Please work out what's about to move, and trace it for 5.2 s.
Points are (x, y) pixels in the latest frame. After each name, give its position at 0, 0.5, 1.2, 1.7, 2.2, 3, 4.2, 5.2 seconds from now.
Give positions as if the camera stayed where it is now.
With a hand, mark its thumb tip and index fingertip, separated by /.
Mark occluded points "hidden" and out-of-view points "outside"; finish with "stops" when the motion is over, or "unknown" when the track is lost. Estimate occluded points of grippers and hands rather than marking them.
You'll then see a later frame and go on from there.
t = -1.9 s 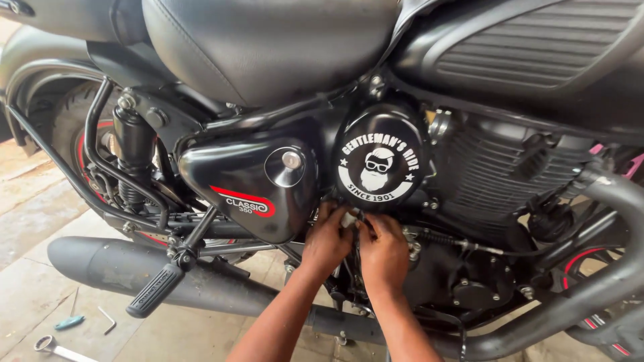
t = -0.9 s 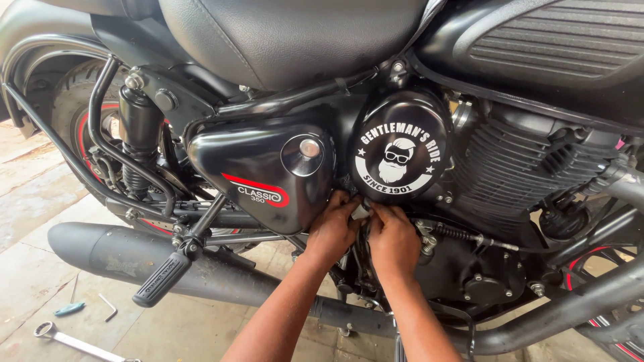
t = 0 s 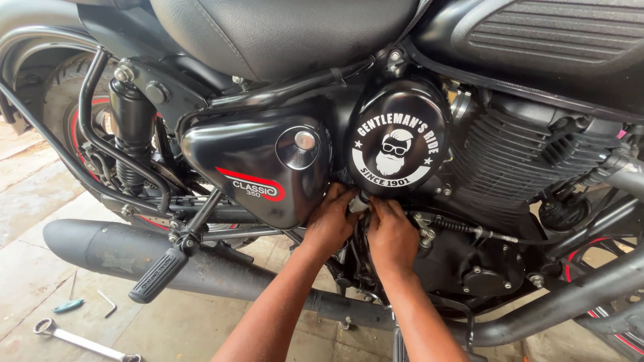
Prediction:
left hand: (360, 215)/(358, 190) (358, 213)/(358, 186) (355, 213)/(359, 186) (357, 212)/(358, 185) (357, 212)/(356, 187) (358, 196)/(355, 190) (362, 202)/(360, 189) (363, 207)/(358, 191)
right hand: (373, 207)/(372, 198) (370, 205)/(371, 195) (365, 196)/(370, 199) (364, 199)/(370, 203) (367, 204)/(368, 197) (368, 204)/(365, 192) (366, 199)/(370, 201) (364, 196)/(374, 200)

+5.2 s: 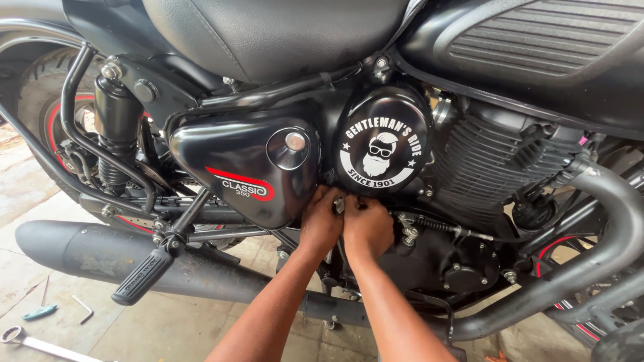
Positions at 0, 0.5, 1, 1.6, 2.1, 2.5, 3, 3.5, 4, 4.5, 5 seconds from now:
small translucent white brake fluid reservoir: (340, 205) (340, 205) (345, 202) (345, 203) (345, 201) (346, 203) (348, 202) stops
left hand: (347, 208)/(342, 193) (347, 203)/(343, 195) (351, 208)/(344, 191) (347, 210)/(346, 189) (348, 209)/(347, 188) (347, 210)/(352, 193) (339, 218)/(357, 193) (343, 219)/(359, 194) (343, 211)/(345, 188) (346, 217)/(350, 190) outside/(306, 361)
right hand: (348, 197)/(358, 202) (350, 198)/(355, 203) (356, 203)/(362, 204) (357, 200)/(359, 201) (370, 218)/(373, 212) (378, 339)/(378, 334) (362, 344)/(367, 343) (359, 340)/(366, 344) (359, 345)/(364, 347) (355, 344)/(362, 348) (359, 339)/(365, 342)

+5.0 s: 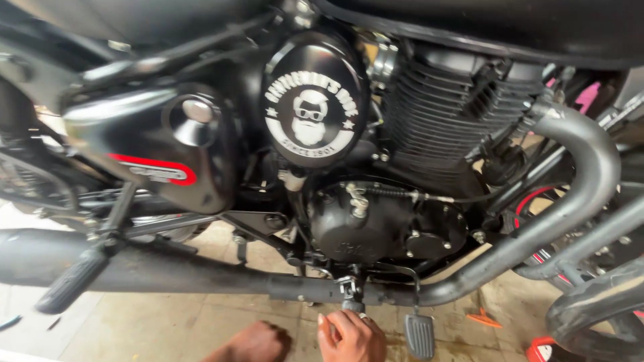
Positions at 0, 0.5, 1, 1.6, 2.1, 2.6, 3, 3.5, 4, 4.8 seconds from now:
left hand: (284, 347)/(282, 343) (303, 282)/(315, 265) (301, 267)/(303, 260) (306, 257)/(302, 258) (304, 261)/(305, 258) (306, 262)/(304, 248) (306, 261)/(301, 255) (315, 267)/(317, 257) (312, 250)/(317, 241) (294, 339)/(297, 336)
right hand: (323, 319)/(330, 322) (325, 319)/(329, 318) (325, 309)/(329, 311) (329, 312)/(332, 312) (327, 310)/(332, 314) (328, 309)/(331, 309) (332, 305)/(337, 308) (334, 305)/(339, 307) (334, 305)/(340, 306) (331, 299)/(341, 305)

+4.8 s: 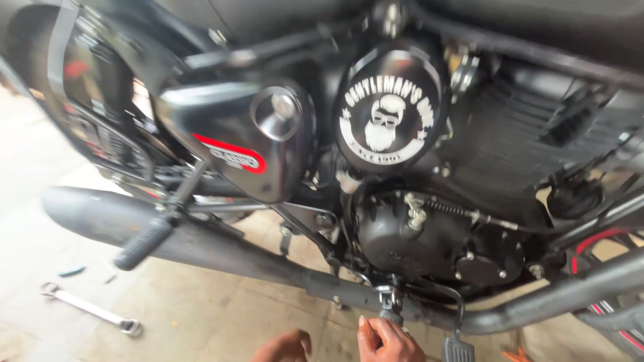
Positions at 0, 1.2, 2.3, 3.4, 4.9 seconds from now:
left hand: (303, 350)/(307, 348) (354, 200)/(365, 166) (355, 197)/(359, 167) (347, 200)/(361, 165) (353, 201)/(365, 167)
right hand: (361, 321)/(370, 329) (375, 181)/(383, 180) (356, 190)/(363, 170) (356, 202)/(362, 171) unknown

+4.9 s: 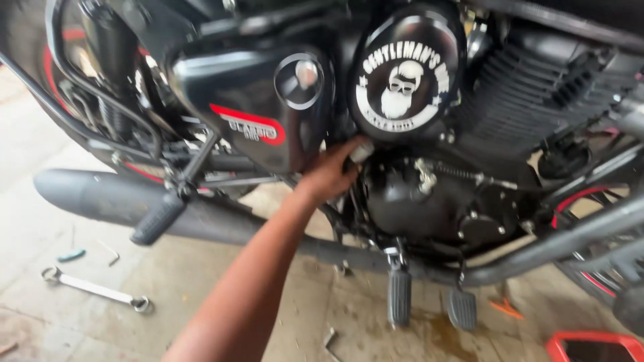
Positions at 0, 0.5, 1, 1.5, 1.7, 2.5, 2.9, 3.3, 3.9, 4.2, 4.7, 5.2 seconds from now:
left hand: (357, 169)/(366, 137) (372, 154)/(370, 136) (369, 150)/(365, 142) (366, 148)/(366, 138) (362, 149)/(364, 138) (360, 163)/(363, 136) (362, 167)/(358, 135) (359, 169)/(361, 133) (358, 171)/(363, 133) (360, 171)/(367, 135) (358, 173)/(365, 134) (354, 174)/(363, 132)

